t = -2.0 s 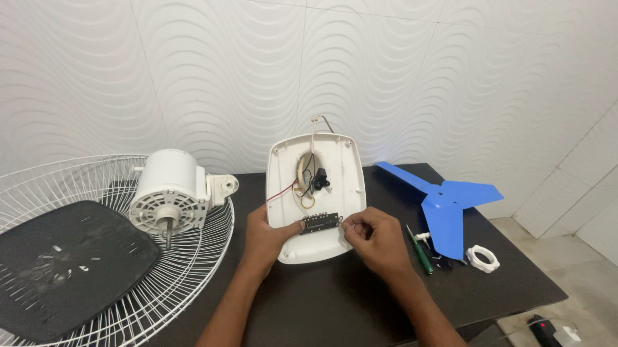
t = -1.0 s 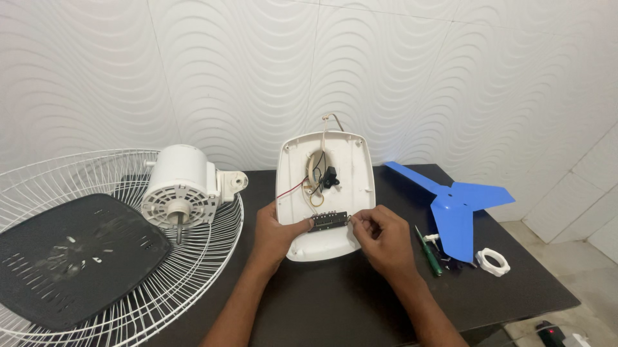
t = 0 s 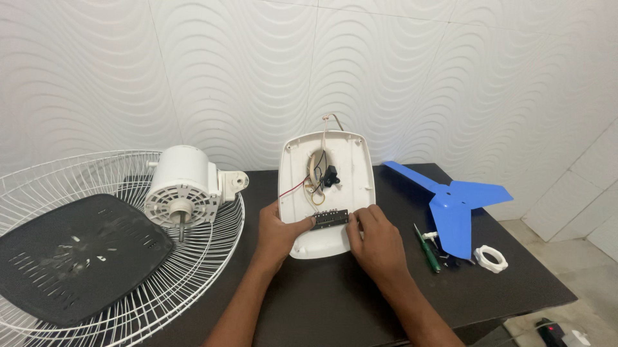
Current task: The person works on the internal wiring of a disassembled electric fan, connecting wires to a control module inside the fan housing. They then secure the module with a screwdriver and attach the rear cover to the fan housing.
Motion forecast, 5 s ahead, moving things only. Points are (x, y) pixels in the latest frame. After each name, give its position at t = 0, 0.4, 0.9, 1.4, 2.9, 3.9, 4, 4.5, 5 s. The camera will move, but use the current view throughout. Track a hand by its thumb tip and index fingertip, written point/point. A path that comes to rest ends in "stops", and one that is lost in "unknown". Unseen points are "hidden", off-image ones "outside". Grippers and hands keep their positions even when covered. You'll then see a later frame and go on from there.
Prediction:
green-handled screwdriver: (428, 251) (428, 251) (428, 251) hidden (387, 228) (381, 233) (381, 232) (376, 228) (374, 223)
right hand: (351, 219)/(356, 222) (358, 222)/(359, 215) (353, 221)/(356, 217) (392, 225)/(394, 219) (391, 229)/(389, 228) (383, 236)/(385, 229) (381, 236)/(384, 227) (369, 233)/(375, 219) (363, 225)/(380, 222)

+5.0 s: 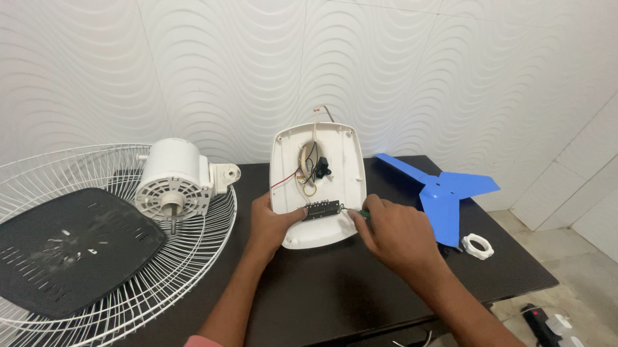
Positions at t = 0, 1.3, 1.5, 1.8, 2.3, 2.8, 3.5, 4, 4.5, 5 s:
right hand: (353, 216)/(371, 213) (355, 218)/(375, 225) (359, 217)/(377, 227) (362, 221)/(365, 218) (359, 220)/(363, 219) (356, 212)/(371, 229) (360, 214)/(373, 219) (360, 218)/(372, 222) (359, 222)/(373, 227) (360, 207)/(373, 227)

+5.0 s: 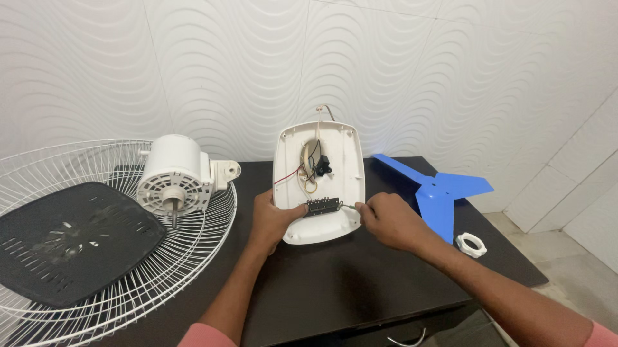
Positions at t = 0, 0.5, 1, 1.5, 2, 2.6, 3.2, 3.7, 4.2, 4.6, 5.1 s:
green-handled screwdriver: (361, 209) (353, 207) (359, 209) (356, 208) (349, 200) (342, 200) (367, 217) (366, 217) (360, 212) (353, 211) (360, 214)
right hand: (358, 205)/(371, 224) (365, 219)/(364, 213) (354, 207)/(360, 216) (355, 210)/(362, 213) (341, 200)/(350, 210) (341, 205)/(352, 210) (362, 217)/(364, 216) (362, 215)/(362, 216) (358, 214)/(356, 218) (354, 227)/(362, 221) (356, 209)/(353, 222)

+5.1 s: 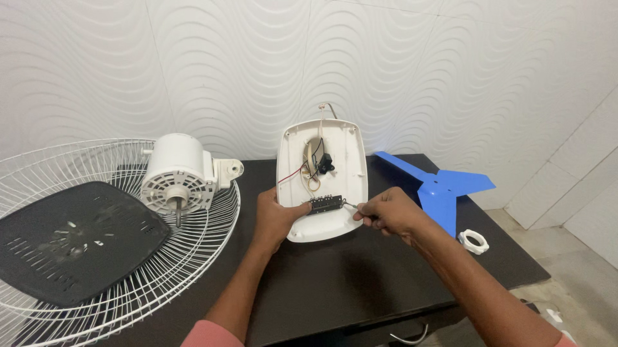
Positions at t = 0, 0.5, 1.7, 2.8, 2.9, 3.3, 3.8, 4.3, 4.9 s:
green-handled screwdriver: (364, 211) (356, 206) (359, 208) (357, 195) (355, 195) (343, 205) (355, 200) (386, 209) (442, 232)
right hand: (359, 206)/(357, 219) (359, 216)/(363, 215) (357, 213)/(361, 208) (345, 200)/(350, 210) (346, 200)/(351, 208) (347, 212)/(349, 207) (343, 197)/(350, 203) (377, 218)/(381, 212) (430, 232)/(435, 224)

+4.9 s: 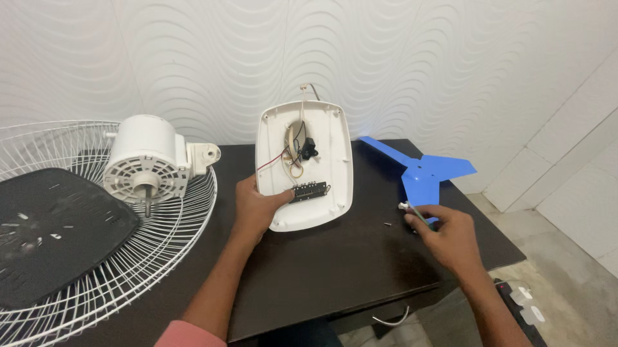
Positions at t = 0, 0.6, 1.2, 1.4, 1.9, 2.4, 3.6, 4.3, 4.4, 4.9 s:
green-handled screwdriver: (423, 220) (428, 234) (368, 185) (349, 180) (357, 189) (343, 195) (344, 196) (344, 194) (345, 193) (340, 199)
small metal screw: hidden hidden (345, 192) (328, 180) (331, 187) (325, 191) stops
right hand: (411, 220)/(416, 212) (416, 236)/(422, 229) (351, 190)/(351, 186) (334, 182)/(333, 175) (337, 187)/(337, 183) (327, 194)/(329, 187) stops

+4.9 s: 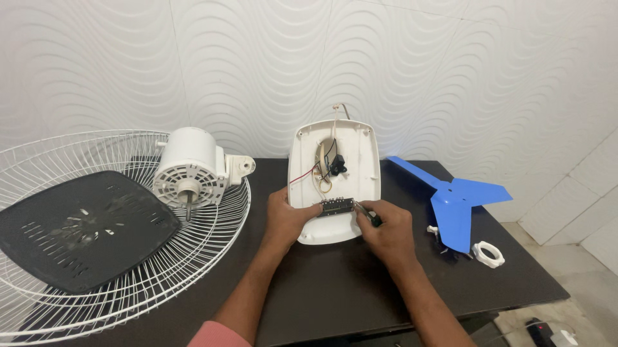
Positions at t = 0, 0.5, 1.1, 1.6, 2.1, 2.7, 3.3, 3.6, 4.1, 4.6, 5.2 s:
green-handled screwdriver: (371, 216) (373, 212) (381, 223) (378, 226) (376, 225) (379, 218) (375, 223) (369, 219) (372, 217) (366, 214) (374, 214)
right hand: (358, 212)/(361, 203) (363, 210)/(365, 200) (377, 218)/(375, 210) (371, 221)/(370, 213) (369, 222)/(368, 212) (371, 215)/(371, 208) (366, 220)/(367, 211) (366, 220)/(369, 224) (370, 220)/(376, 218) (370, 223)/(377, 228) (373, 220)/(376, 211)

